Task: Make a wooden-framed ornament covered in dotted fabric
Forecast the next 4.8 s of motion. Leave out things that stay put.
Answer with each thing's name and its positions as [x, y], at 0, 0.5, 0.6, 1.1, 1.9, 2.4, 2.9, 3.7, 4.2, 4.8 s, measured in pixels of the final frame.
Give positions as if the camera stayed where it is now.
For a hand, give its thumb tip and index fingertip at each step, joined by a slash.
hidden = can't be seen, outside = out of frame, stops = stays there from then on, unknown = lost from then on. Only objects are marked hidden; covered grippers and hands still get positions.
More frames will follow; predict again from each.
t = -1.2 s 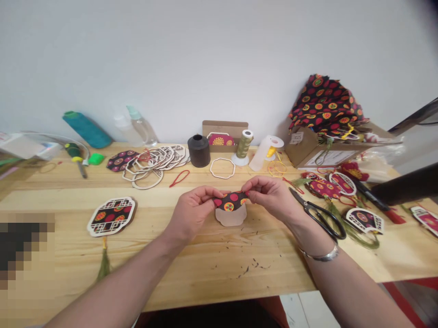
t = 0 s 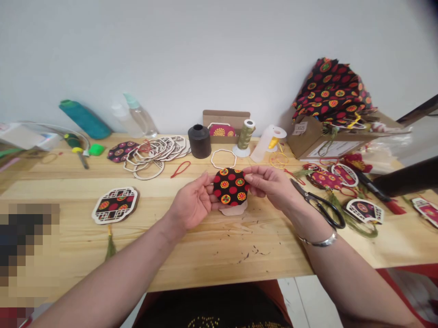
black dotted fabric piece: [230, 187] [232, 186] [232, 186] [235, 193] [234, 200] stops
left hand: [208, 174]/[228, 177] [224, 183]/[228, 177] [224, 183]/[226, 176] [229, 187]/[224, 186] [223, 196]/[221, 201] [221, 196]/[218, 202] [220, 197]/[218, 201] [219, 196]/[218, 199] [220, 196]/[217, 195] [224, 201]/[223, 178]
right hand: [243, 178]/[240, 174] [243, 184]/[240, 172] [242, 185]/[240, 172] [242, 184]/[247, 185] [240, 192]/[246, 197] [240, 192]/[248, 196] [240, 192]/[246, 197] [240, 192]/[244, 195] [241, 191]/[245, 193] [248, 185]/[241, 182]

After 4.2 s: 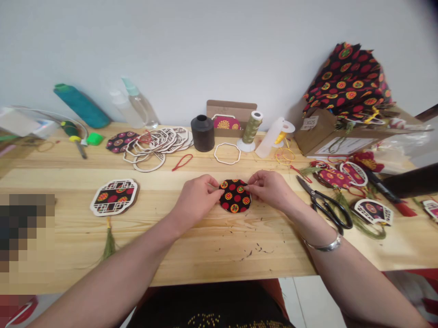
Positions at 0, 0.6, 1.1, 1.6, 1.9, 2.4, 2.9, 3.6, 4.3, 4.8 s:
left hand: [224, 191]/[220, 190] [227, 197]/[226, 173] [218, 184]/[220, 174] [226, 196]/[227, 185] [227, 199]/[228, 185] [226, 199]/[224, 174] [227, 201]/[225, 174] [227, 201]/[225, 174] [227, 201]/[225, 174] [223, 176]/[223, 169]
right hand: [245, 187]/[248, 189] [252, 181]/[246, 178] [251, 180]/[252, 180] [245, 191]/[250, 184] [246, 191]/[250, 186] [246, 192]/[259, 200] [247, 192]/[256, 200] [248, 192]/[257, 201] [250, 191]/[257, 201] [251, 176]/[244, 170]

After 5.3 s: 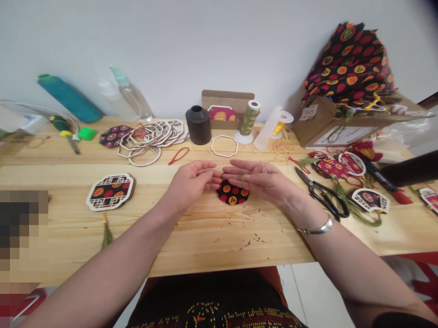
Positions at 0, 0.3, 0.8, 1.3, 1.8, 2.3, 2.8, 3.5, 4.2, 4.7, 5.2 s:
left hand: [214, 170]/[217, 167] [216, 173]/[219, 170] [218, 173]/[220, 167] [228, 196]/[234, 179] [231, 200]/[236, 180] [216, 179]/[216, 176] [222, 184]/[224, 184] [225, 183]/[230, 182] [221, 179]/[227, 178] [221, 179]/[226, 177] [215, 180]/[225, 178]
right hand: [242, 179]/[231, 162] [241, 178]/[231, 163] [252, 166]/[245, 159] [245, 183]/[234, 187] [259, 183]/[246, 198] [252, 177]/[240, 183] [249, 182]/[225, 188] [257, 172]/[235, 175] [251, 178]/[228, 180] [257, 170]/[237, 171] [264, 168]/[248, 169]

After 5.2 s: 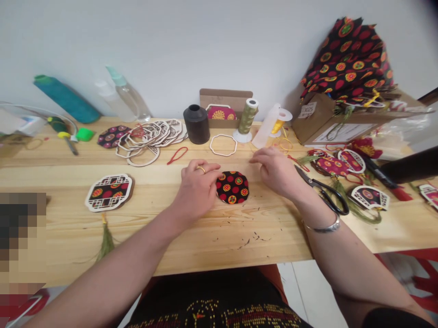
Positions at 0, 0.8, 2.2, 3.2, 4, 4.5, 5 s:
left hand: [213, 179]/[223, 177] [218, 192]/[229, 203] [220, 190]/[226, 167] [217, 192]/[224, 162] [210, 166]/[203, 150] [213, 168]/[206, 152] [215, 168]/[208, 153]
right hand: [262, 166]/[246, 167] [246, 197]/[230, 192] [243, 181]/[231, 171] [245, 192]/[229, 183] [226, 206]/[229, 157] [226, 202]/[231, 157] [227, 197]/[234, 148]

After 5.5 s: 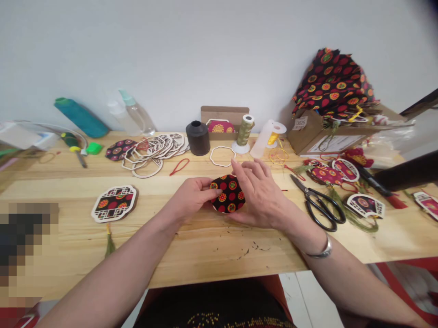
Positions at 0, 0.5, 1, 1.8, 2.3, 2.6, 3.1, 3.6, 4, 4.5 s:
black dotted fabric piece: [227, 194] [232, 186] [233, 188] [230, 186] [230, 190] [226, 183] [226, 183] [224, 181] [223, 178] [221, 177]
left hand: [228, 190]/[227, 188] [229, 187]/[230, 180] [231, 191]/[228, 180] [230, 188]/[231, 184] [233, 193]/[233, 181] [228, 185]/[228, 180] [230, 185]/[229, 180] [226, 183]/[225, 180] [226, 181]/[223, 179] [222, 180]/[223, 172]
right hand: [225, 214]/[230, 156] [237, 179]/[235, 172] [239, 179]/[238, 183] [248, 163]/[237, 180] [237, 179]/[239, 187] [242, 168]/[243, 189] [236, 176]/[241, 190] [231, 182]/[242, 195] [227, 192]/[245, 199] [254, 167]/[259, 181]

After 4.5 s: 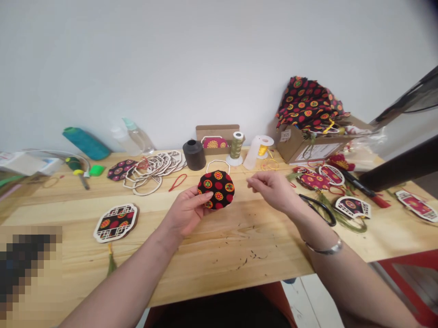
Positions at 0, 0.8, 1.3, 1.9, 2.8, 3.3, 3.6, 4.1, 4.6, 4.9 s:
black dotted fabric piece: [216, 190] [215, 188] [213, 187] [209, 183] stops
black scissors: [312, 204] [304, 202] [280, 191] [246, 190] [245, 192] [240, 198] [238, 197] stops
left hand: [217, 192]/[218, 185] [217, 192]/[215, 187] [214, 190]/[216, 185] [210, 187]/[212, 181] [210, 185]/[209, 182] [214, 185]/[213, 183] stops
right hand: [246, 178]/[252, 191] [315, 215]/[311, 207] [266, 197]/[268, 190] [236, 191]/[242, 199] [230, 197]/[241, 202] [225, 205]/[241, 206] [224, 205]/[243, 207] [224, 206]/[246, 207] [224, 202]/[247, 207] [225, 201]/[246, 208]

